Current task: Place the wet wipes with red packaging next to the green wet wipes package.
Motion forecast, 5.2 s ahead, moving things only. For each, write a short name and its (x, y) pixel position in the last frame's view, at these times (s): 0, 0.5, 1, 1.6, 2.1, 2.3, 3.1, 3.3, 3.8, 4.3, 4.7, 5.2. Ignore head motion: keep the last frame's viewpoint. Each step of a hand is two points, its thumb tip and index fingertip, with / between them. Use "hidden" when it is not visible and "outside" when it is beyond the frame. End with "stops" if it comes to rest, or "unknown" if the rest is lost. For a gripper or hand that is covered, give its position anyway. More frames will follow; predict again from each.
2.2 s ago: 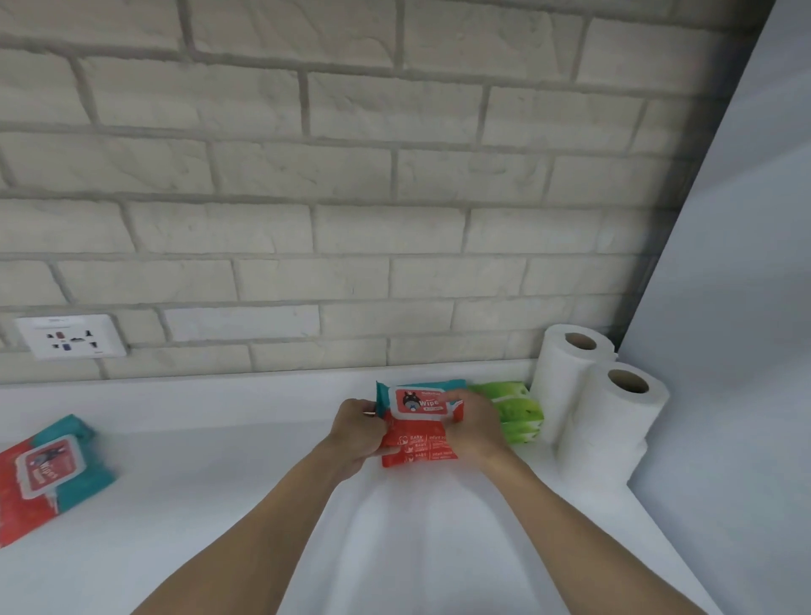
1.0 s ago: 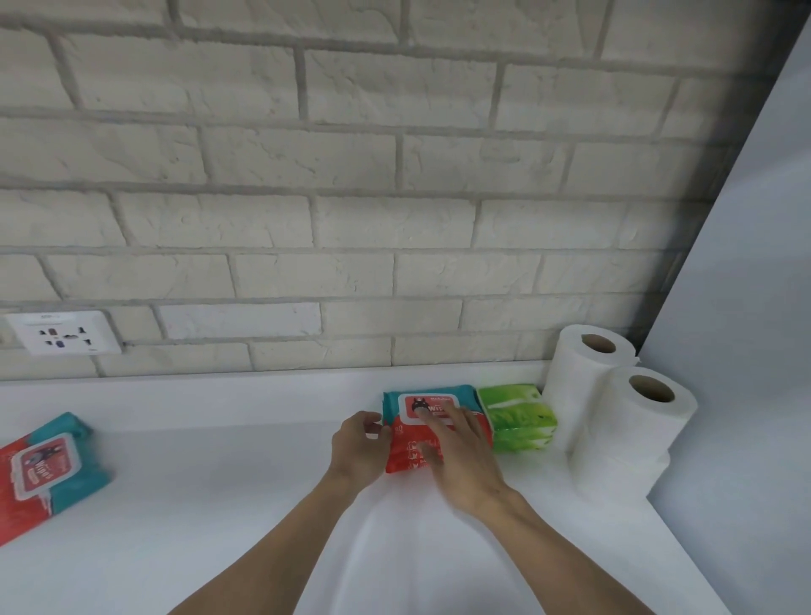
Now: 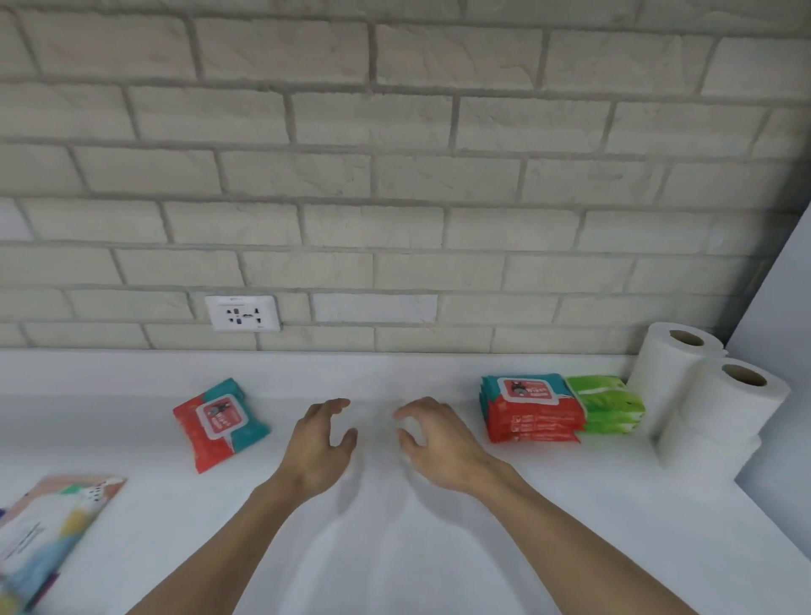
red and teal wet wipes pack: (221, 422) (212, 412) (221, 424) (230, 433) (238, 449) (242, 456) (284, 446) (316, 434) (424, 421) (499, 400) (520, 387) (517, 394)
left hand: (354, 428)/(347, 398) (230, 439)/(230, 415) (197, 417)/(211, 401) (211, 411)/(200, 393) (216, 406)/(207, 418) (225, 404)/(213, 413) (240, 395)/(250, 411) (264, 388)/(279, 405) (378, 392)/(391, 398) (482, 389)/(473, 383) (512, 395)/(501, 373) (509, 383)/(495, 371)
right hand: (399, 428)/(394, 412) (269, 453)/(266, 437) (206, 451)/(204, 425) (200, 453)/(209, 425) (209, 483)/(227, 436) (212, 490)/(226, 437) (286, 425)/(322, 411) (316, 419)/(324, 420) (444, 407)/(447, 403) (526, 383)/(529, 383) (550, 373)/(567, 358) (556, 383)/(556, 373)

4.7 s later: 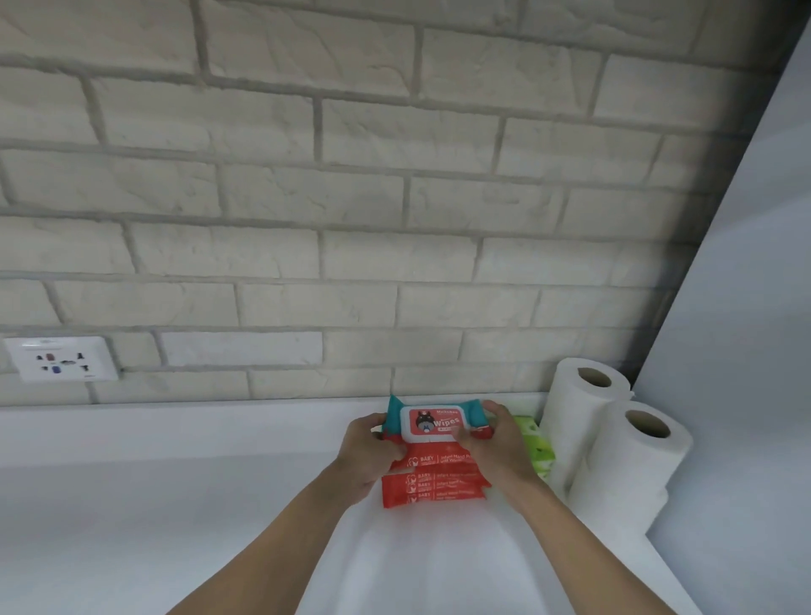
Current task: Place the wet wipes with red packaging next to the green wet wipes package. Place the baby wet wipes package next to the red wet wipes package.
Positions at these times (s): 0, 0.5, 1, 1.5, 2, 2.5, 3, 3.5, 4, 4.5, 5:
left hand: (409, 452)/(401, 422) (409, 435)/(398, 418) (402, 431)/(392, 427) (392, 429)/(383, 425) (355, 457)/(351, 439) (193, 579)/(192, 538) outside outside outside outside outside
right hand: (453, 424)/(474, 404) (462, 432)/(465, 419) (446, 450)/(448, 434) (439, 448)/(437, 425) (400, 468)/(394, 449) (261, 578)/(250, 546) outside outside outside outside outside

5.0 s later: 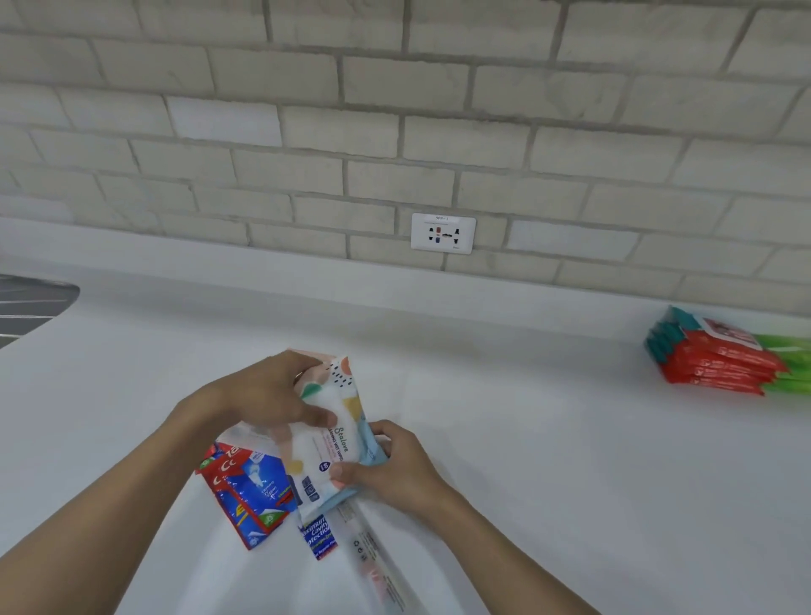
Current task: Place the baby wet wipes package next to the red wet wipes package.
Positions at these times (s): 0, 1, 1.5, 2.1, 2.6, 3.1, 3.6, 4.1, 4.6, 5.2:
pastel baby wipes pack: (322, 437) (525, 362) (585, 350) (600, 349) (595, 353) (607, 350) (609, 348) (611, 348) stops
left hand: (333, 422)/(333, 397) (506, 332)/(504, 335) (561, 342)/(546, 331) (590, 348)/(569, 343) (582, 350)/(568, 354) (598, 347)/(586, 355) (599, 345)/(572, 348) (593, 349)/(576, 342) (557, 370)/(548, 351) (395, 383)/(387, 357)
right hand: (328, 471)/(350, 439) (548, 371)/(540, 366) (612, 353)/(612, 352) (619, 349)/(638, 330) (611, 369)/(620, 361) (610, 365)/(605, 354) (618, 362)/(611, 349) (610, 365)/(606, 348) (574, 375)/(566, 360) (428, 408)/(421, 389)

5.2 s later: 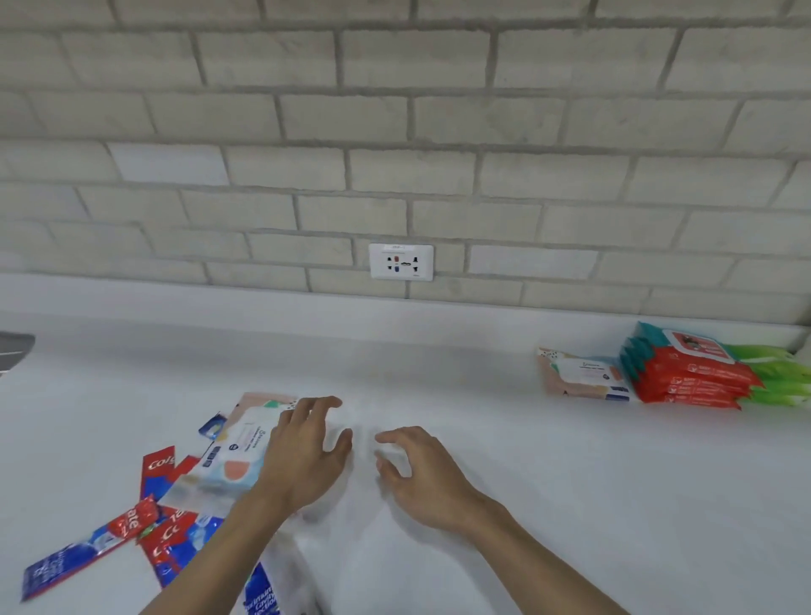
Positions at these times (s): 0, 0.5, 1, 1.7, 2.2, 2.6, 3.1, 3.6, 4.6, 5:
pastel baby wipes pack: (246, 441) (279, 440) (278, 444) (299, 425) (323, 399) (386, 387) (473, 404) (531, 411) (560, 364) (565, 369)
left hand: (346, 430)/(338, 401) (253, 431)/(237, 412) (245, 426)/(227, 420) (274, 418)/(272, 419) (301, 391)/(298, 389) (375, 381)/(374, 373) (446, 379)/(455, 381) (527, 384)/(520, 375) (562, 367)/(557, 360) (566, 363)/(558, 357)
right hand: (377, 457)/(373, 435) (276, 472)/(277, 444) (247, 481)/(255, 444) (266, 478)/(275, 440) (327, 433)/(345, 420) (391, 415)/(390, 407) (487, 413)/(488, 398) (561, 407)/(554, 395) (601, 356)/(605, 338) (597, 366)/(594, 355)

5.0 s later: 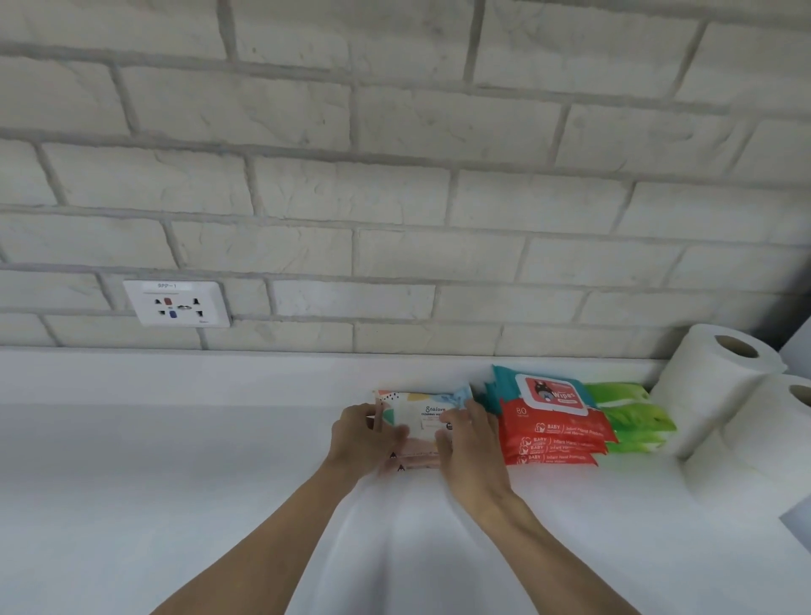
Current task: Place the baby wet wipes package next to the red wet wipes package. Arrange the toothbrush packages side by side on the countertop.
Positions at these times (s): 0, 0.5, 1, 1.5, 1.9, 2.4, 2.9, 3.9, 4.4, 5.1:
toothbrush in translucent wrapper: outside outside outside outside outside outside outside outside outside (307, 540)
left hand: (405, 427)/(397, 418) (410, 426)/(400, 439) (391, 419)/(361, 409) (298, 509)/(296, 472) outside outside outside outside outside (294, 569)/(283, 533)
right hand: (442, 428)/(442, 412) (434, 448)/(422, 417) (424, 448)/(423, 417) (339, 519)/(339, 490) outside outside outside outside (137, 554)/(139, 558) (313, 493)/(318, 475)

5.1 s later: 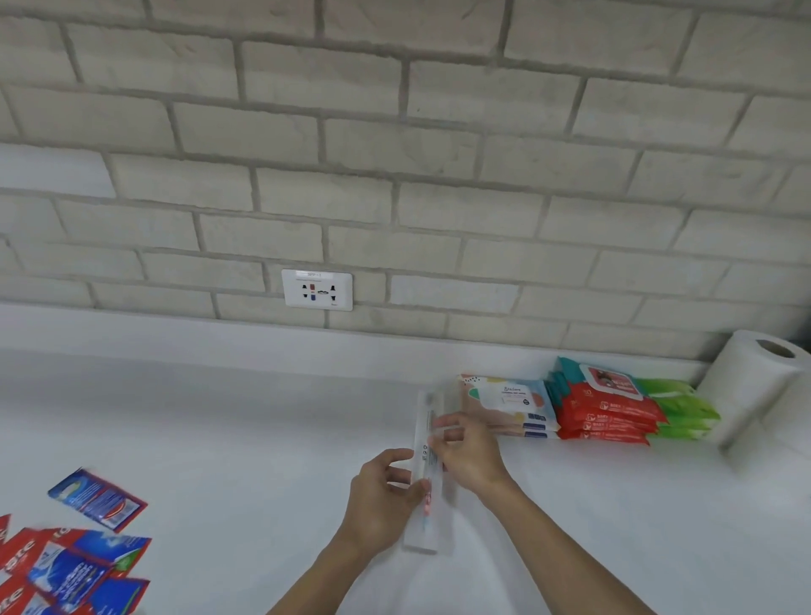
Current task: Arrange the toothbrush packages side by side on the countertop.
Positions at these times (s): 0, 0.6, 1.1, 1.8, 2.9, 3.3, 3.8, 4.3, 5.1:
toothbrush in translucent wrapper: (427, 469) (441, 462) (448, 449) (455, 434) (452, 443) stops
toothbrush in translucent wrapper: outside outside outside outside outside outside outside outside (342, 545)
left hand: (429, 481)/(418, 456) (448, 479)/(444, 463) (449, 496)/(445, 448) (461, 475)/(454, 434) (251, 567)/(268, 540) outside/(174, 612) outside (238, 573)/(239, 493) (322, 566)/(328, 572)
right hand: (429, 436)/(433, 423) (442, 451)/(440, 439) (450, 451)/(441, 433) (462, 449)/(452, 442) (293, 546)/(282, 543) outside outside outside/(260, 594) (364, 487)/(360, 495)

